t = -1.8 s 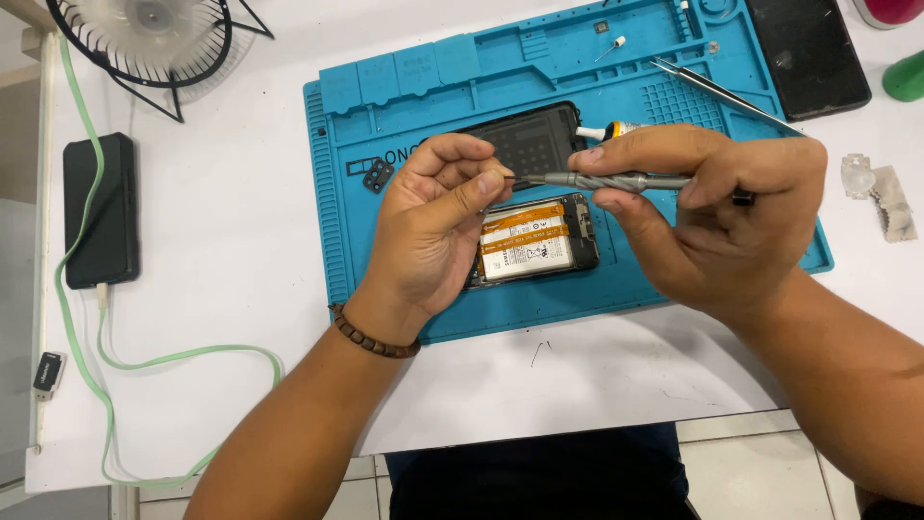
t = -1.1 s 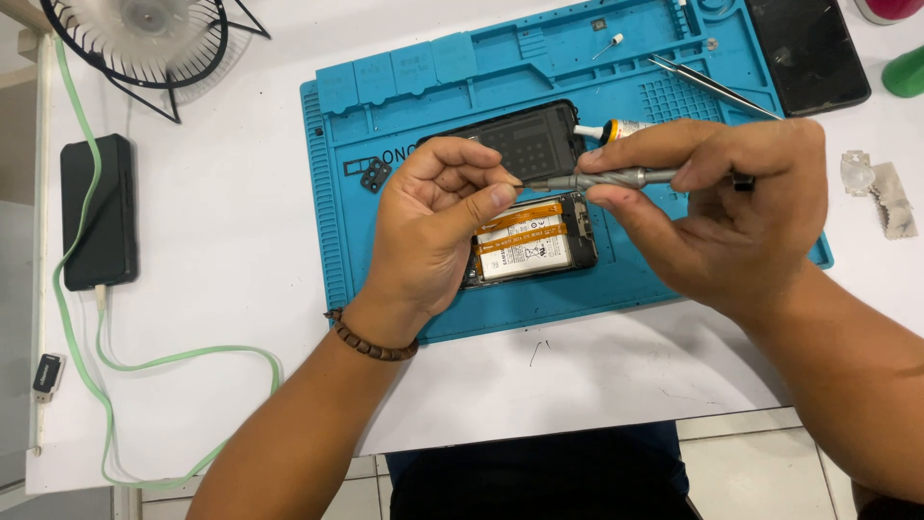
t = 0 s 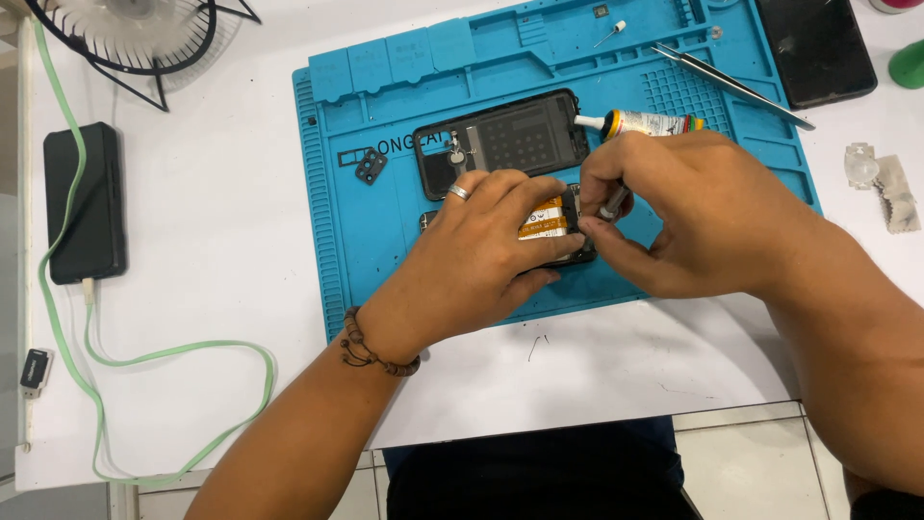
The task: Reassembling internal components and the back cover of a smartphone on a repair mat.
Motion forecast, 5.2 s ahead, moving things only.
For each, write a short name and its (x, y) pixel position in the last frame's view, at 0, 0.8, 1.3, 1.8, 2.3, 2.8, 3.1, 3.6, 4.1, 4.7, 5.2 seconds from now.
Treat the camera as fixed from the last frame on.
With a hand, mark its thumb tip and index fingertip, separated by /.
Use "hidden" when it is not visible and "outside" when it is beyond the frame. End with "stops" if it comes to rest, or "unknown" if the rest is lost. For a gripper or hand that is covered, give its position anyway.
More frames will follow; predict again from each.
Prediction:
gray precision screwdriver: (616, 201) hidden hidden (609, 223) (599, 227) (600, 227) (599, 224) (593, 223) (657, 149) (669, 147) (648, 162)
left hand: (550, 267)/(576, 244) (567, 262)/(570, 248) (549, 262)/(586, 242) (552, 263)/(576, 240) (552, 261)/(572, 233) (458, 162)/(466, 143) (468, 159)/(468, 154) (469, 170)/(476, 180) (468, 148)/(471, 159) (505, 177)/(497, 124) (519, 185)/(503, 145)
right hand: (594, 226)/(597, 195) (562, 245)/(633, 242) (599, 256)/(591, 241) (574, 229)/(629, 210) (561, 226)/(625, 220) (591, 242)/(593, 214) (581, 234)/(597, 210) (580, 234)/(580, 208) (610, 154)/(670, 107) (637, 141)/(740, 111) (611, 171)/(701, 142)

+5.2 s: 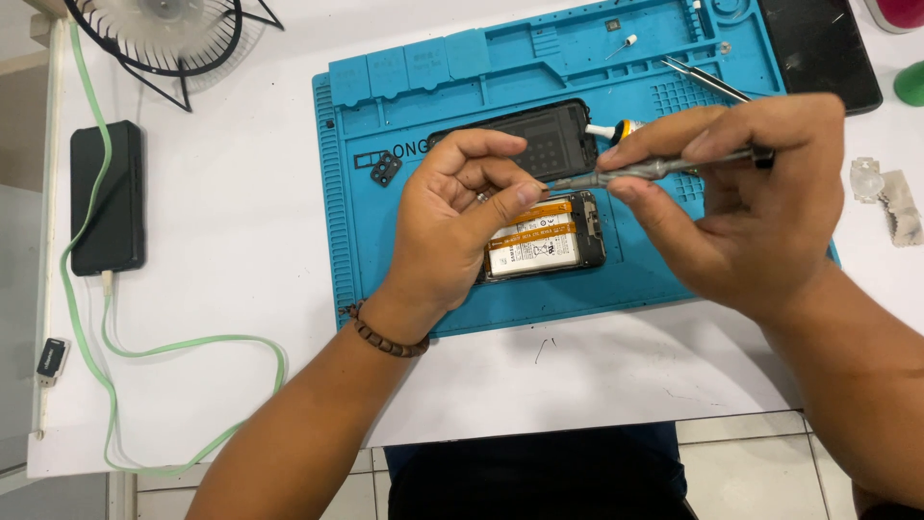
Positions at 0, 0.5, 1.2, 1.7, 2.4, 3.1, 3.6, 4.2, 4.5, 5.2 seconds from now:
gray precision screwdriver: (658, 169) (654, 155) (630, 181) (633, 179) (631, 171) (630, 174) (679, 148) (652, 163) (638, 176) (647, 178)
left hand: (531, 189)/(517, 151) (562, 263)/(561, 188) (475, 175)/(486, 150) (470, 186)/(473, 180) (470, 171)/(453, 188) (488, 182)/(504, 172) (530, 203)/(542, 156) (543, 213)/(537, 174) (541, 214)/(534, 172) (489, 171)/(491, 149)
right hand: (622, 177)/(710, 151) (632, 167)/(648, 120) (588, 210)/(637, 152) (607, 173)/(637, 158) (614, 196)/(624, 149) (593, 182)/(631, 153) (630, 151)/(725, 112) (615, 175)/(693, 131) (601, 192)/(668, 153) (632, 207)/(638, 163)

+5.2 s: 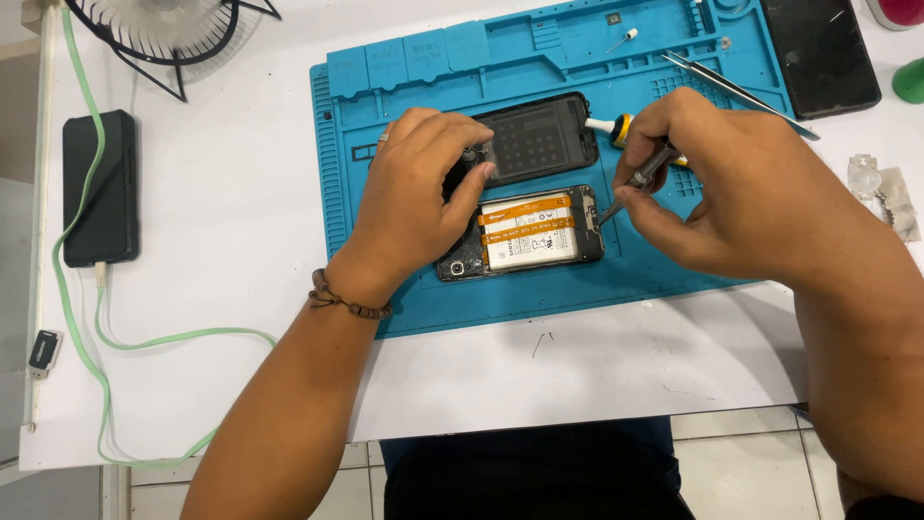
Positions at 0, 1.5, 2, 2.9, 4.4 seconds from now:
gray precision screwdriver: (647, 172) (634, 185) (637, 189) (628, 189) (651, 151)
left hand: (488, 164)/(490, 142) (495, 161)/(483, 172) (496, 159)/(488, 173) (538, 200)/(535, 159) (550, 204)/(542, 145)
right hand: (631, 201)/(637, 156) (597, 205)/(641, 165) (608, 189)/(641, 173) (596, 193)/(635, 176) (623, 159)/(685, 118)

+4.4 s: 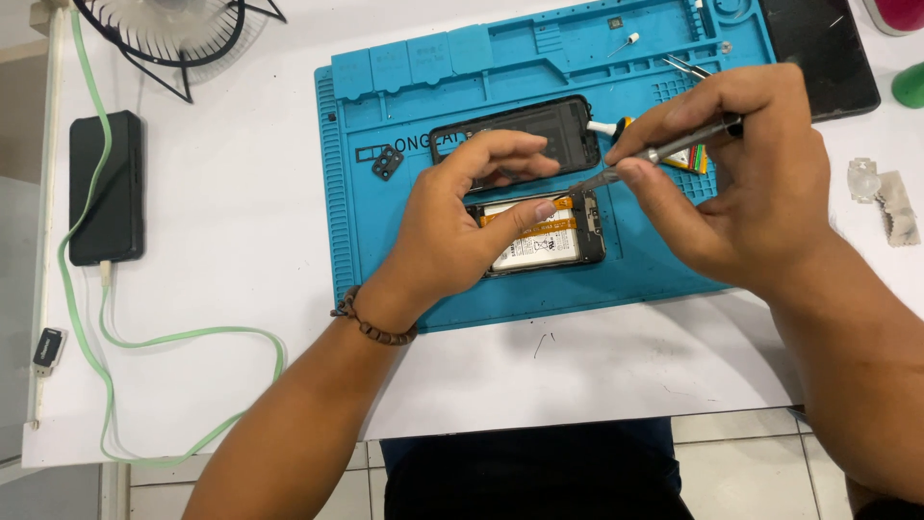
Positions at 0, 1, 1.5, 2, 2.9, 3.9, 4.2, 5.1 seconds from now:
gray precision screwdriver: (654, 155) (621, 167) (623, 170) (620, 168) (618, 166) (679, 134) (662, 141) (652, 152)
left hand: (553, 206)/(545, 148) (550, 254)/(538, 195) (468, 157)/(469, 149) (479, 148)/(476, 159) (481, 150)/(475, 158) (528, 181)/(514, 154) (531, 187)/(518, 157) (556, 207)/(543, 151)
right hand: (625, 162)/(687, 121) (612, 194)/(605, 166) (578, 189)/(622, 142) (598, 179)/(617, 149) (598, 188)/(610, 149) (630, 135)/(737, 93) (620, 146)/(716, 100) (611, 164)/(680, 120)

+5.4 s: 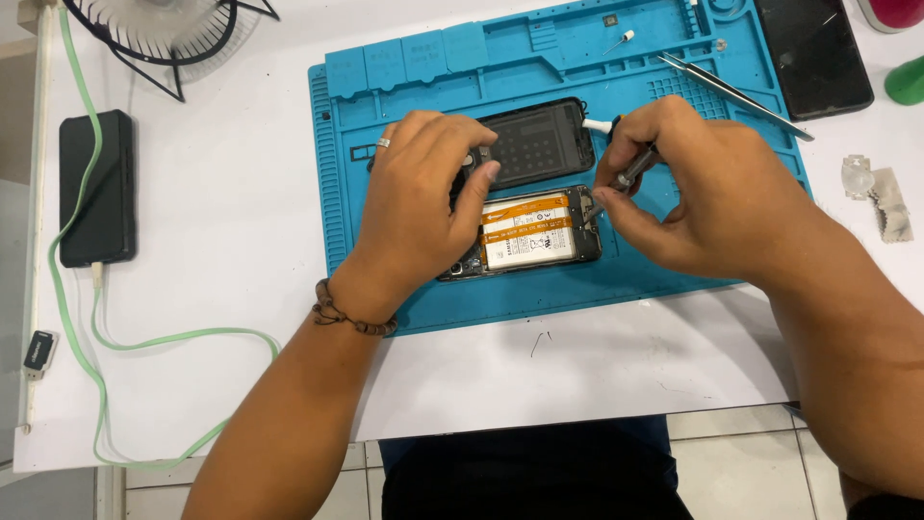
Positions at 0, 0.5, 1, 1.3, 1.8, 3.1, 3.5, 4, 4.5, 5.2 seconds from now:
gray precision screwdriver: (630, 175) (619, 184) (609, 187) (610, 184) (606, 190) (606, 190) (640, 156) (660, 142) (648, 150) (662, 143)
left hand: (491, 163)/(493, 147) (458, 153)/(463, 145) (479, 157)/(480, 155) (482, 150)/(477, 158) (487, 142)/(482, 147) (503, 160)/(505, 148) (525, 181)/(514, 150) (529, 185)/(514, 157) stops
right hand: (608, 203)/(624, 154) (591, 206)/(612, 173) (582, 210)/(597, 171) (578, 205)/(601, 164) (578, 195)/(602, 162) (567, 207)/(603, 163) (596, 178)/(640, 137) (618, 149)/(712, 106) (608, 172)/(696, 123) (625, 156)/(722, 118)

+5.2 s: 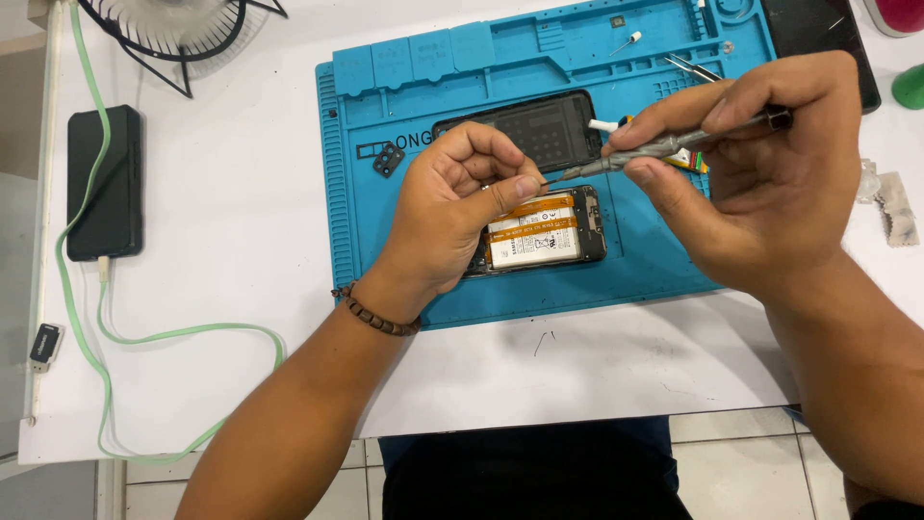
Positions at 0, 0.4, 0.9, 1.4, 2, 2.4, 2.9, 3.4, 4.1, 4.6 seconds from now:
gray precision screwdriver: (670, 144) (664, 158) (647, 187) (637, 190) (623, 220) (625, 212) (614, 210) (620, 199) (615, 206) (612, 211)
left hand: (533, 183)/(516, 162) (562, 208)/(553, 158) (545, 271)/(557, 195) (536, 266)/(544, 191) (505, 185)/(500, 140) (477, 153)/(475, 139) (499, 147)/(496, 149) (500, 139)/(495, 146) (458, 116)/(457, 109) (444, 168)/(431, 146)
right hand: (632, 157)/(730, 120) (620, 176)/(702, 132) (627, 219)/(638, 179) (619, 222)/(624, 187) (630, 230)/(627, 210) (595, 213)/(637, 197) (609, 224)/(612, 186) (580, 215)/(613, 176) (608, 227)/(606, 182) (590, 220)/(607, 192)

